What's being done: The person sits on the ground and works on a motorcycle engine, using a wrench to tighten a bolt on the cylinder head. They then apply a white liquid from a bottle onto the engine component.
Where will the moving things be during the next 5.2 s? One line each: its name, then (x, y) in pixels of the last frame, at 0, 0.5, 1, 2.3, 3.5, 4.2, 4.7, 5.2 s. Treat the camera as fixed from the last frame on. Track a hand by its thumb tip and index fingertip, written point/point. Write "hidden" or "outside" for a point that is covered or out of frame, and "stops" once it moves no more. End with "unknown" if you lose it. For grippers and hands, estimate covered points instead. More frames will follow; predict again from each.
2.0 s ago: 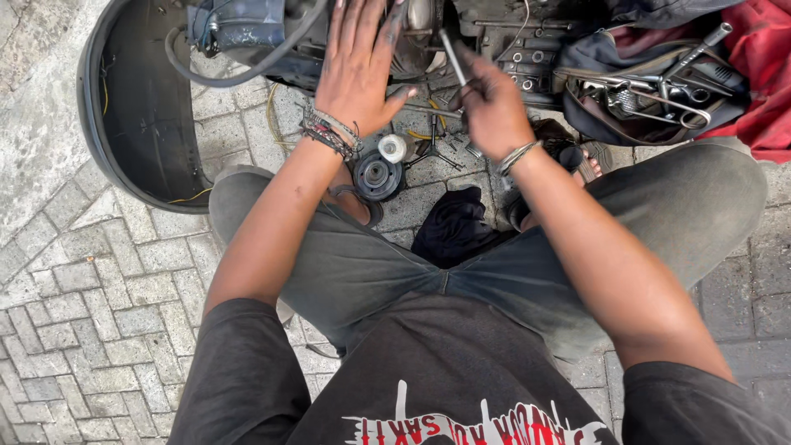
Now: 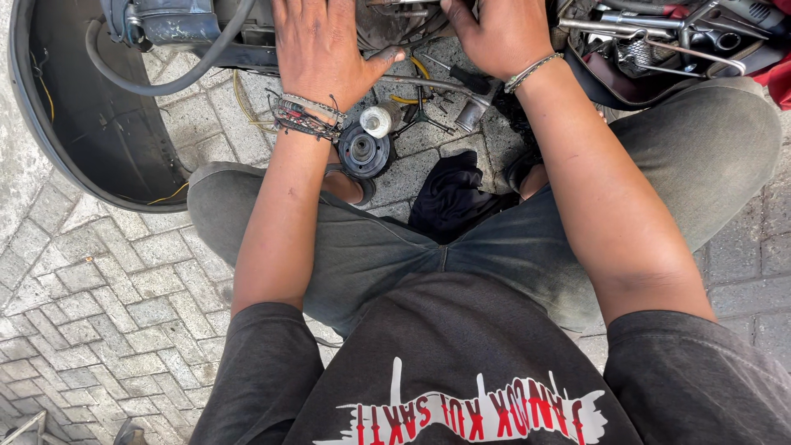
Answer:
long thin silver metal tool: hidden (474, 4) outside outside outside outside outside outside

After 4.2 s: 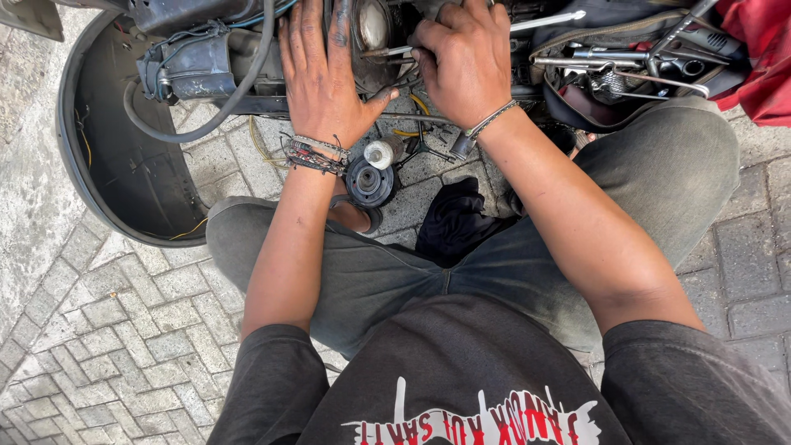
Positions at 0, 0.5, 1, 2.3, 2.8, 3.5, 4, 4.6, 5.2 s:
long thin silver metal tool: (486, 32) (473, 38) (466, 38) (447, 77) (451, 76) (449, 70) (452, 68) (452, 61) (443, 63)
left hand: (399, 92)/(339, 2) (398, 94)/outside (398, 91)/outside (395, 86)/outside (401, 86)/outside (400, 87)/outside (404, 88)/outside (406, 84)/outside (390, 90)/(328, 31)
right hand: (416, 53)/(419, 45) (408, 51)/(416, 43) (407, 48)/(410, 40) (405, 57)/(409, 56) (404, 60)/(404, 56) (406, 61)/(398, 44) (408, 66)/(401, 49) (409, 59)/(401, 47) (405, 42)/(398, 28)

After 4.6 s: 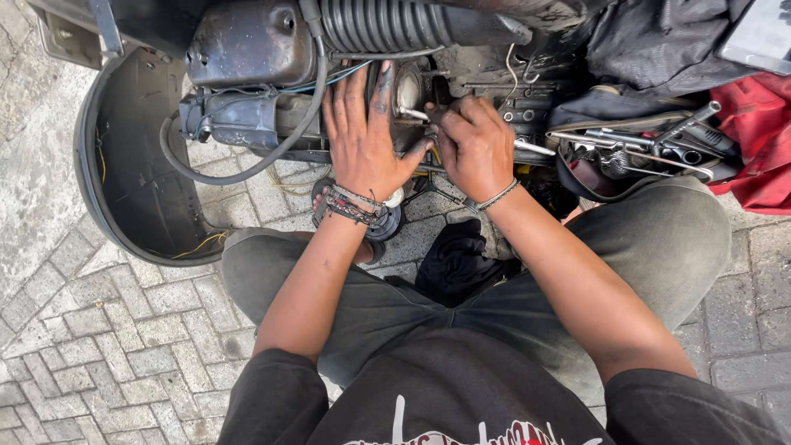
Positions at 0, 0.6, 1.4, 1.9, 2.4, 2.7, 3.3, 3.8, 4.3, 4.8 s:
long thin silver metal tool: (478, 131) (469, 130) (463, 125) (459, 129) (473, 138) stops
left hand: (431, 143)/(385, 67) (420, 152)/(372, 101) (306, 158)/(276, 154) (302, 160)/(278, 156) (294, 162)/(276, 156) stops
right hand: (439, 125)/(432, 114) (436, 109)/(431, 96) (451, 113)/(436, 88) (448, 118)/(429, 88) (442, 115)/(411, 89) (441, 114)/(410, 86) (447, 117)/(413, 89) (438, 118)/(419, 103) stops

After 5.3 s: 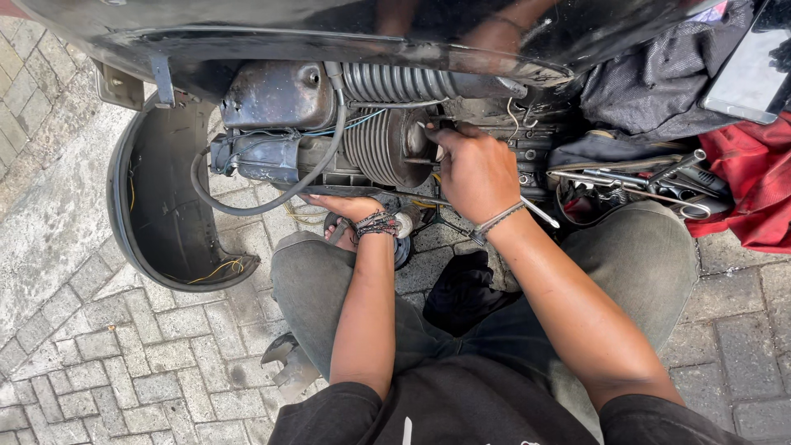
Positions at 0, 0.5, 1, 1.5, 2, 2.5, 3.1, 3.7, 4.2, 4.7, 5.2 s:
long thin silver metal tool: (488, 174) (482, 176) (486, 179) (486, 177) (488, 182) (482, 183) (517, 250) (479, 284) (477, 277) stops
right hand: (449, 156)/(432, 140) (451, 154)/(434, 141) (456, 156)/(439, 146) (453, 155)/(436, 145) (459, 157)/(438, 145) (453, 156)/(434, 144) (479, 260)/(462, 253) (466, 287)/(461, 285) (481, 254)/(483, 246) (437, 219)/(441, 222) (437, 221)/(440, 222)

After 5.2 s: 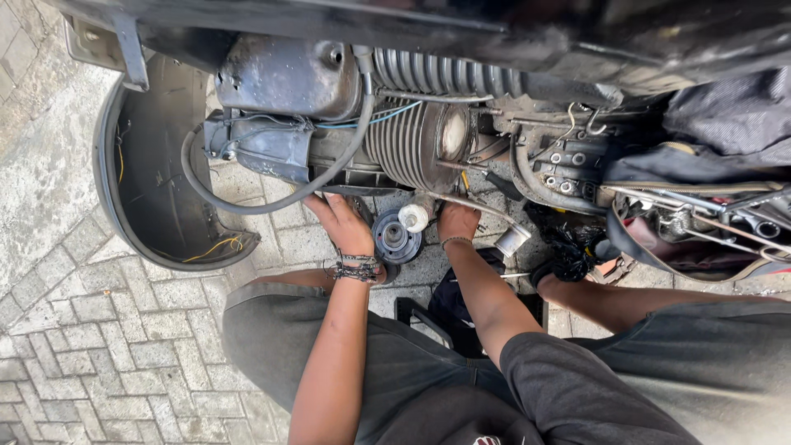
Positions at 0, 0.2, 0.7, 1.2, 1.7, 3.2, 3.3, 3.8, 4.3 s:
small thin dark tool: hidden hidden (451, 216) (520, 218) (485, 119) (477, 122) (470, 123) (473, 121) (471, 127)
right hand: (451, 214)/(455, 215) (447, 216)/(454, 204) (447, 231)/(448, 229) (497, 227)/(500, 220) (483, 128)/(488, 118) (476, 130)/(483, 122) (469, 130)/(474, 121) (472, 124)/(469, 119) (470, 125)/(465, 122)

